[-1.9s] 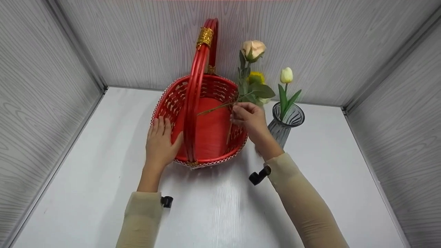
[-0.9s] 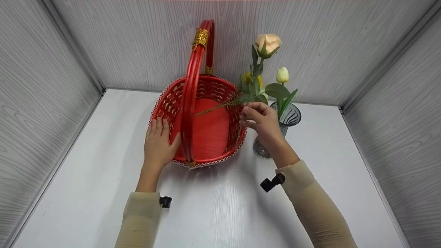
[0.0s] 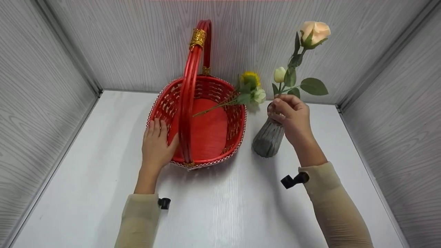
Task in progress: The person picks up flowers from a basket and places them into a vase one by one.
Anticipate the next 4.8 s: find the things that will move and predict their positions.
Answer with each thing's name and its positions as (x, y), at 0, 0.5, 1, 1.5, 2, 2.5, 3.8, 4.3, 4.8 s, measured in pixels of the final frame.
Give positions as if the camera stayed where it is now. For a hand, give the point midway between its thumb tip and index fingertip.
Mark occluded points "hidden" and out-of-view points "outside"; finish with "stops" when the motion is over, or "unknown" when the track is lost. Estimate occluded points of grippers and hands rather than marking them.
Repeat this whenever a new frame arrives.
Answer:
peach rose: (292, 71) (313, 72) (330, 71) (334, 71) (329, 72) (316, 70) (305, 77) (308, 91) (312, 96)
right hand: (272, 96) (291, 93) (304, 89) (306, 88) (300, 90) (292, 92) (287, 97) (289, 100) (282, 103)

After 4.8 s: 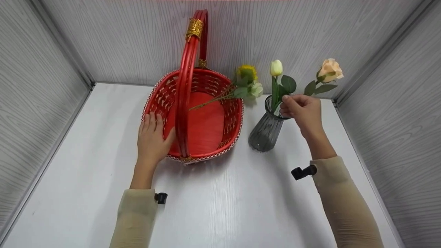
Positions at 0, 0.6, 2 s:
right hand: (280, 97) (239, 103) (216, 96)

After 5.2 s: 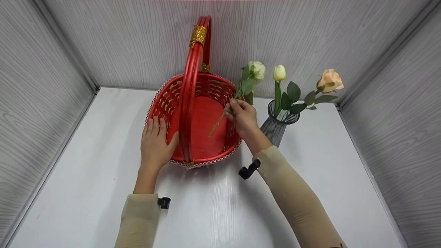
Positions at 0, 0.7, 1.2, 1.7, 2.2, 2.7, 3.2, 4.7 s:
white rose: (239, 93) (244, 94) (246, 94) (255, 92) (263, 89) (283, 88) (306, 80) (323, 60)
right hand: (228, 98) (233, 101) (235, 103) (243, 104) (251, 106) (267, 105) (287, 97) (306, 72)

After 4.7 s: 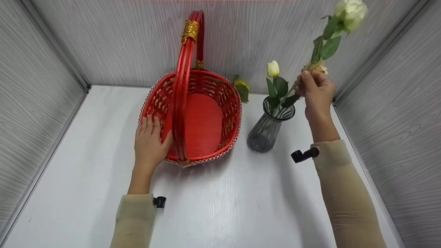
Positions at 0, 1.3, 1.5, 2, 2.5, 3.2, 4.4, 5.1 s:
white rose: (316, 59) (294, 71) (291, 72) (291, 76) (288, 85) stops
right hand: (299, 70) (281, 88) (279, 91) (279, 96) (282, 100) (258, 106) (221, 89) (216, 82)

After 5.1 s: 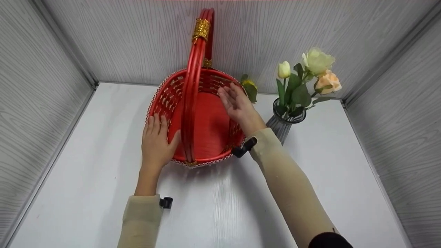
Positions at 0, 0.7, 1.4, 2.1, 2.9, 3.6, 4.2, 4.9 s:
yellow sunflower: (249, 89) (249, 89) (248, 90) (243, 82) (232, 78) (238, 79) (253, 77) (280, 78)
right hand: (225, 82) (225, 73) (235, 82) (229, 86) (223, 93) (229, 99) (239, 100) (261, 99)

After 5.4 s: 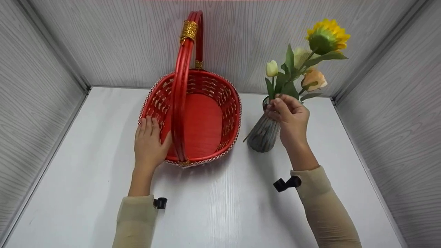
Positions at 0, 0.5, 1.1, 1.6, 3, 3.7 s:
yellow sunflower: (292, 78) (320, 80) (337, 85) (348, 88) (316, 84) (293, 106)
right hand: (272, 96) (294, 95) (310, 95) (319, 92) (292, 97) (286, 106)

